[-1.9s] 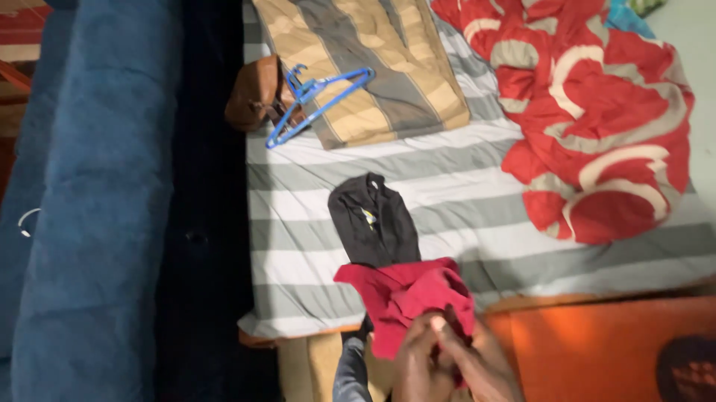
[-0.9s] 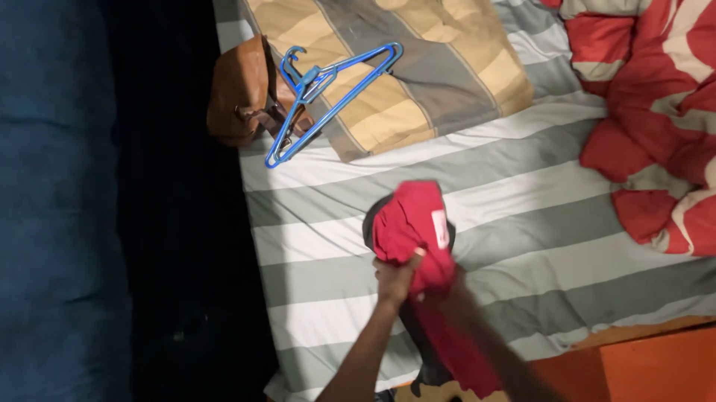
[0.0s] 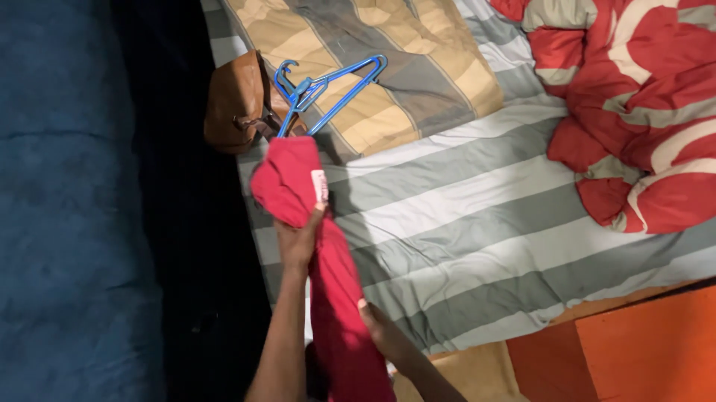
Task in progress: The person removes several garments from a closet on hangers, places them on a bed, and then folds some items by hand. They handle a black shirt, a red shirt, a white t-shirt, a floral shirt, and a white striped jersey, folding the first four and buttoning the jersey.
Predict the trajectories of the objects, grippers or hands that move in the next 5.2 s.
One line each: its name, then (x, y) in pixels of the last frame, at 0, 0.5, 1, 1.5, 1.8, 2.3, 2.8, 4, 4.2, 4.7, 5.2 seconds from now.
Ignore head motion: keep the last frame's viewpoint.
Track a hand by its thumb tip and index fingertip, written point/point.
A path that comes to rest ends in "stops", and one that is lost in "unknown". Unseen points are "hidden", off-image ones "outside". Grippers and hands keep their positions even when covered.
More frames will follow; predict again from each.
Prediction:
red shirt: (324, 262) (411, 356) stops
black shirt: (313, 363) (494, 377) stops
left hand: (320, 215)/(288, 211) (363, 347)/(334, 337) outside outside outside outside outside outside outside outside outside
right hand: (364, 307)/(351, 313) outside outside outside outside outside outside outside outside outside outside

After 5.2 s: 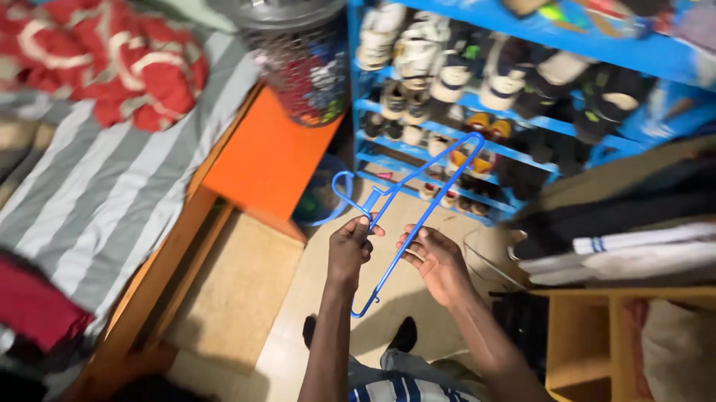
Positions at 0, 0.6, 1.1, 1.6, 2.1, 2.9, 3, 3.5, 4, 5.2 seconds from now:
blue plastic hanger: (401, 218) (213, 236) (175, 196) (128, 162) (70, 195) (39, 197) (34, 198) outside outside hidden
left hand: (365, 218)/(376, 217) (187, 250)/(197, 244) (162, 241)/(170, 236) (134, 236)/(144, 230) (61, 279)/(77, 272) (7, 268)/(34, 264) (11, 279)/(45, 269) (32, 295)/(54, 261) (38, 269)/(58, 230) (395, 163)/(432, 170)
right hand: (420, 237)/(410, 230) (241, 253)/(239, 251) (210, 214)/(209, 215) (166, 174)/(164, 174) (114, 164)/(117, 166) (88, 157)/(95, 163) (81, 154)/(89, 162) (83, 151)/(84, 172) (178, 134)/(151, 144) (545, 306)/(530, 255)

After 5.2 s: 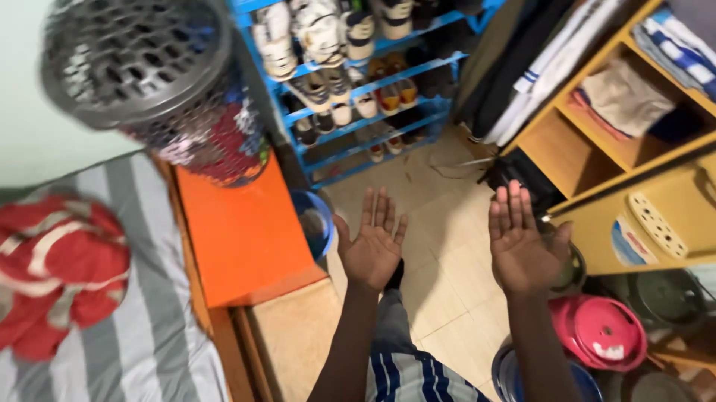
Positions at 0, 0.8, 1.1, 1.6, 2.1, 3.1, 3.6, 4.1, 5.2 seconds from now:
blue plastic hanger: hidden hidden outside outside outside outside outside (520, 58) (319, 226)
white t-shirt: hidden (562, 61) (562, 61) (562, 61) (561, 65) (604, 27) (551, 49) (483, 110) (363, 376)
left hand: (334, 216)/(371, 189) (427, 73)/(450, 56) (450, 47)/(476, 35) (524, 6)/(552, 3) (550, 3)/(570, 9) (631, 9)/(618, 5) (545, 35)/(539, 39) (477, 98)/(476, 99) (327, 386)/(327, 377)
right hand: (574, 222)/(521, 189) (634, 89)/(599, 67) (640, 69)/(613, 55) (593, 57)/(587, 60) (581, 33)/(583, 38) (606, 34)/(607, 25) (584, 22)/(587, 6) (502, 59)/(502, 53) (318, 186)/(319, 188)

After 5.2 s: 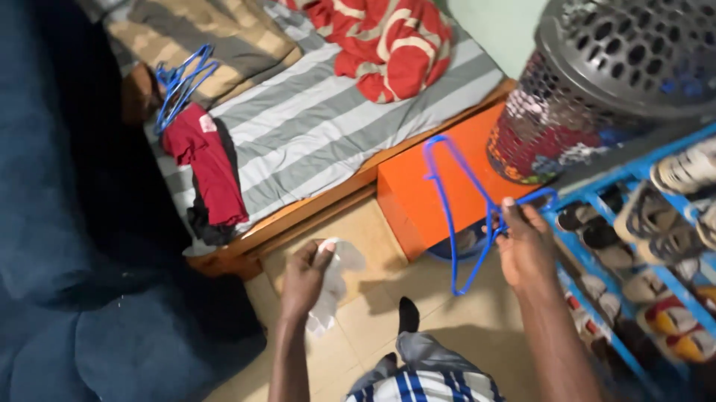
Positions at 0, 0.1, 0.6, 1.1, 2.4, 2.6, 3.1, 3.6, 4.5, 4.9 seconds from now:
blue plastic hanger: (472, 212) (447, 208) (371, 134) (316, 56) (177, 12) stops
white t-shirt: (331, 285) (319, 277) (299, 212) (265, 101) (291, 117) (289, 133) (252, 121) (278, 118) (240, 135) (220, 131)
left hand: (331, 247)/(335, 248) (316, 239)/(323, 241) (269, 181)/(277, 186) (248, 77)/(258, 88) (277, 100)/(284, 107) (259, 100)/(266, 106) (275, 106)/(262, 92) (259, 153)/(277, 153) (273, 180)/(248, 181) (264, 168)/(235, 181)
right hand: (507, 206)/(505, 208) (483, 194)/(481, 197) (387, 118)/(386, 114) (326, 33)/(328, 28) (312, 133)/(291, 124) (325, 131)/(322, 133) (270, 106)/(271, 107) (248, 50)/(240, 49) (258, 85)/(255, 89) (312, 81)/(302, 91)

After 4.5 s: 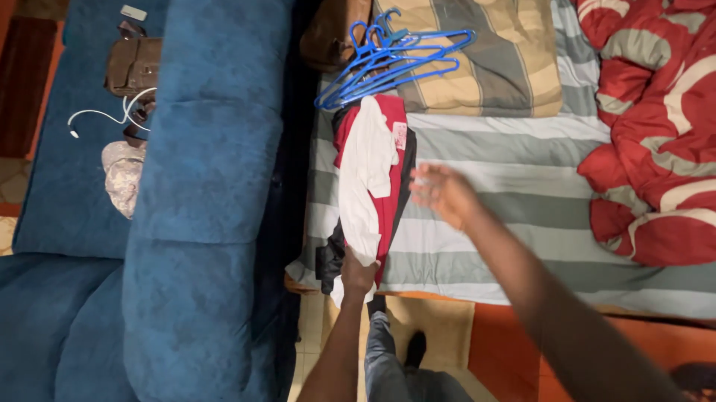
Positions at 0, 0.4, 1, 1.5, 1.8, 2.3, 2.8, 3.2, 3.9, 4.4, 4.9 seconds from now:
white t-shirt: (365, 184) (346, 175) (377, 363) stops
left hand: (379, 262)/(349, 244) (378, 250)/(336, 245) (521, 342)/(570, 349) outside outside outside outside outside outside outside outside
right hand: (433, 169)/(425, 167) (523, 223)/(493, 216) outside outside outside outside outside outside outside outside outside

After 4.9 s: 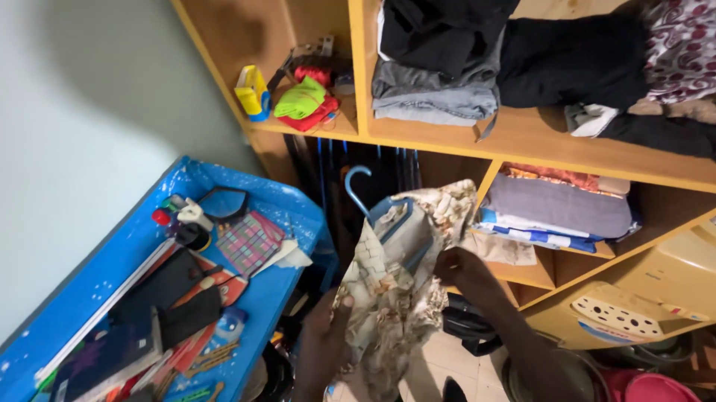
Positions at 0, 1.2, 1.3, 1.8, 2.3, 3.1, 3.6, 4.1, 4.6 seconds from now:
floral shirt: (394, 290) outside outside outside outside outside outside outside outside
gray-blue plastic hanger: (387, 214) outside outside outside outside outside hidden hidden outside
left hand: (349, 299)/(350, 291) outside outside outside outside outside unknown
right hand: (438, 269)/(440, 263) outside outside outside outside outside outside outside outside

